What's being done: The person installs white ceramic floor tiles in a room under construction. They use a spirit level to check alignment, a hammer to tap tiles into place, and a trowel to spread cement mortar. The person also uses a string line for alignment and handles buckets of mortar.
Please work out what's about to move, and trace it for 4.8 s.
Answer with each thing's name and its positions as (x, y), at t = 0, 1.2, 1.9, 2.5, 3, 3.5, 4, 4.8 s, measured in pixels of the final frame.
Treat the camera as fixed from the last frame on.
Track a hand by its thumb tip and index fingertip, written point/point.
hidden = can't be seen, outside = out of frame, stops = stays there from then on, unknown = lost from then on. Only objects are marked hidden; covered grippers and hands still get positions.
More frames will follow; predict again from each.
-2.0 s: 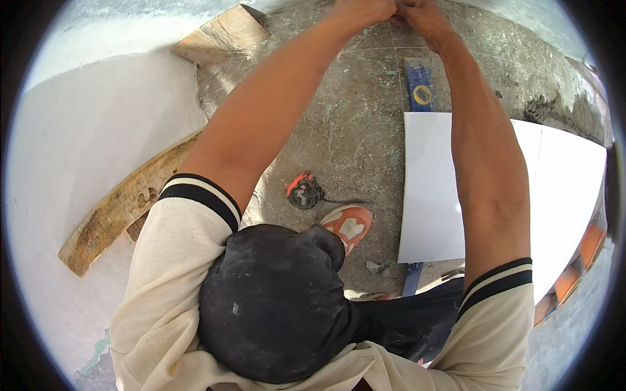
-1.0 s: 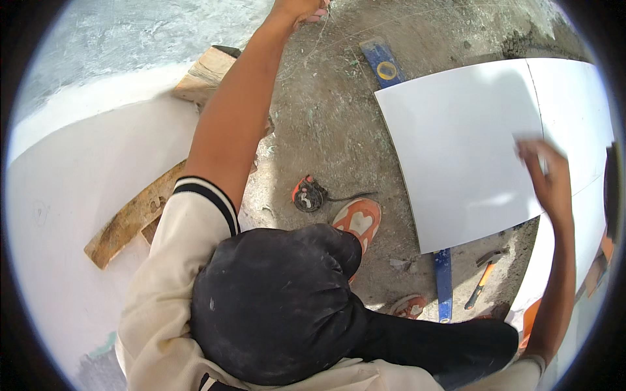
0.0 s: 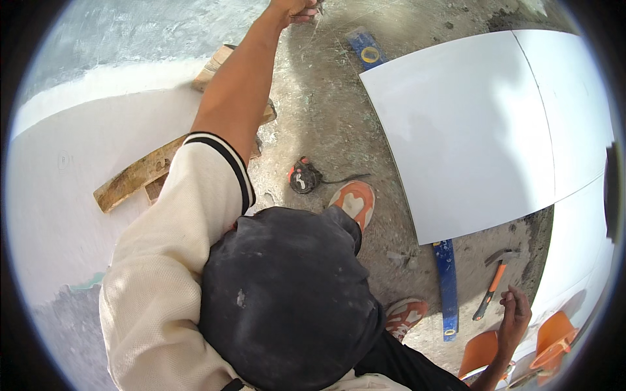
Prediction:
left hand: (313, 1)/outside outside/(319, 6) (314, 1)/(324, 10) (314, 1)/(315, 10) (317, 3)/(317, 15) (315, 11)/(307, 21) (302, 27)/(302, 24) (304, 2)/(307, 5)
right hand: (512, 295)/(510, 289) (516, 276)/(513, 271) (514, 277)/(512, 271) (514, 271)/(512, 266) (514, 268)/(513, 263) (514, 268)/(512, 263) (513, 267)/(511, 261) (516, 263)/(514, 257)

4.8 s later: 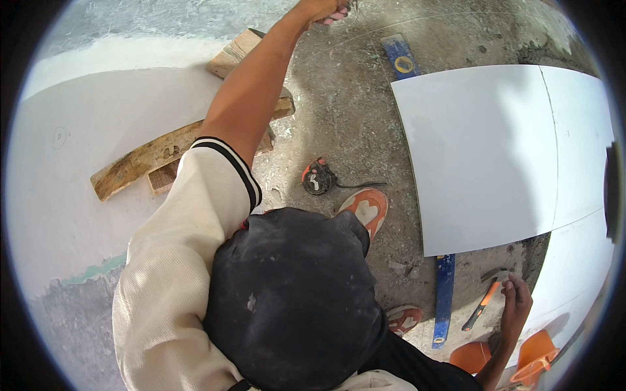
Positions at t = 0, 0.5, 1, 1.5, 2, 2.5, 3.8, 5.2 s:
left hand: outside/(345, 1) (357, 1)/(356, 7) outside/(357, 4) outside/(356, 4) outside/(358, 4) outside/(358, 7) outside/(352, 7) outside/(345, 6)

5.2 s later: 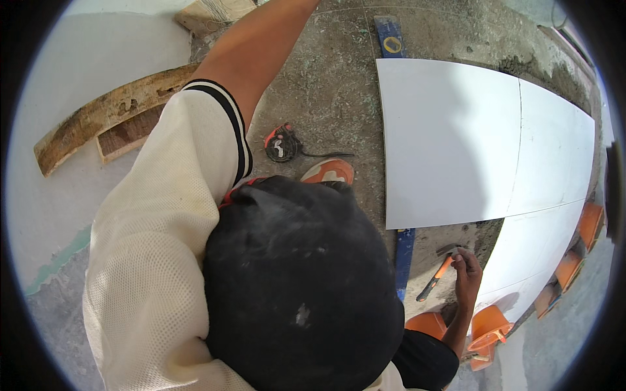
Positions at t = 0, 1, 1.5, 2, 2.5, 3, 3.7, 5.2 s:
left hand: outside outside outside outside/(395, 2) (370, 332)/(451, 181) outside outside outside/(392, 390)
right hand: (459, 257)/(458, 251) (461, 259)/(460, 253) (465, 262)/(465, 255) (421, 346)/(418, 339) (275, 381)/(272, 370) outside/(272, 386) outside (354, 387)/(353, 384)

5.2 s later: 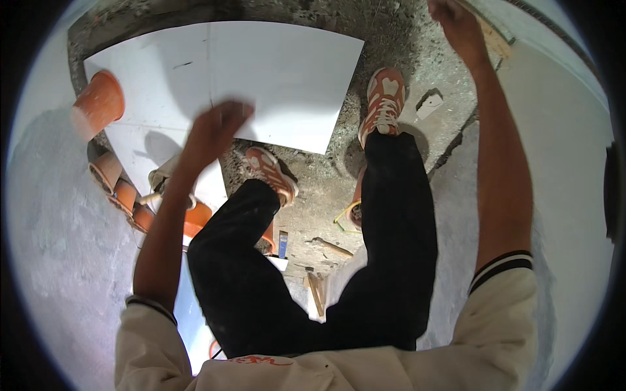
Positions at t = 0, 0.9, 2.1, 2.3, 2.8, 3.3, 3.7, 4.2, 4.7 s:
left hand: (246, 110)/(242, 111) outside outside outside outside outside outside outside outside
right hand: (432, 7)/(433, 5) outside outside outside outside outside (442, 13)/(445, 10) (419, 165)/(416, 164) (415, 163)/(414, 161)

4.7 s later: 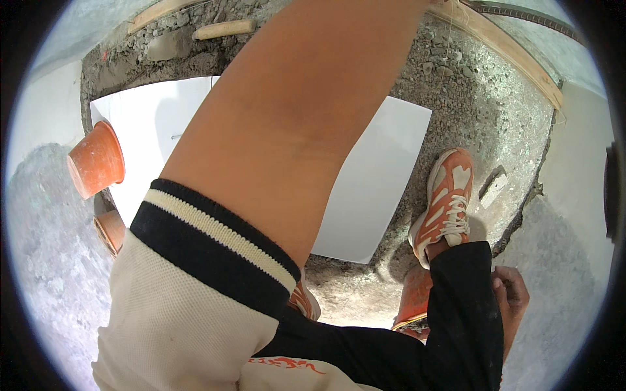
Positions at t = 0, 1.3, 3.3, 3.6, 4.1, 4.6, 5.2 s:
right hand: (496, 279)/(494, 276) (464, 2)/(460, 4) (509, 260)/(505, 252) (513, 255)/(509, 247) (515, 253)/(511, 246) (521, 255)/(517, 246) (543, 220)/(537, 209)

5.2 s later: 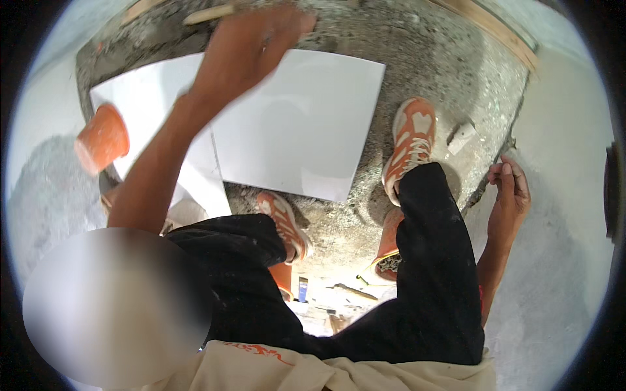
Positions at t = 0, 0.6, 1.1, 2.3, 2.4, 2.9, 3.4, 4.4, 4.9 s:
white ceramic floor tile: (291, 119) (268, 130) (243, 144) (501, 348) (516, 325) (530, 221) (527, 198) (492, 249) (427, 337)
left hand: (302, 31)/(304, 21) (264, 180)/(278, 182) (248, 190)/(261, 190) (246, 313)/(249, 306) (259, 327)/(261, 317) (283, 353)/(269, 328) (285, 358)/(271, 332) (258, 353)/(268, 331) (291, 361)/(311, 353)
right hand: (504, 164)/(499, 154) (292, 50)/(295, 30) (265, 66)/(276, 39) (531, 349)/(548, 330) (543, 319)/(556, 300) (544, 218)/(551, 208) (546, 203)/(558, 194) (483, 278)/(488, 266) (446, 338)/(453, 324)

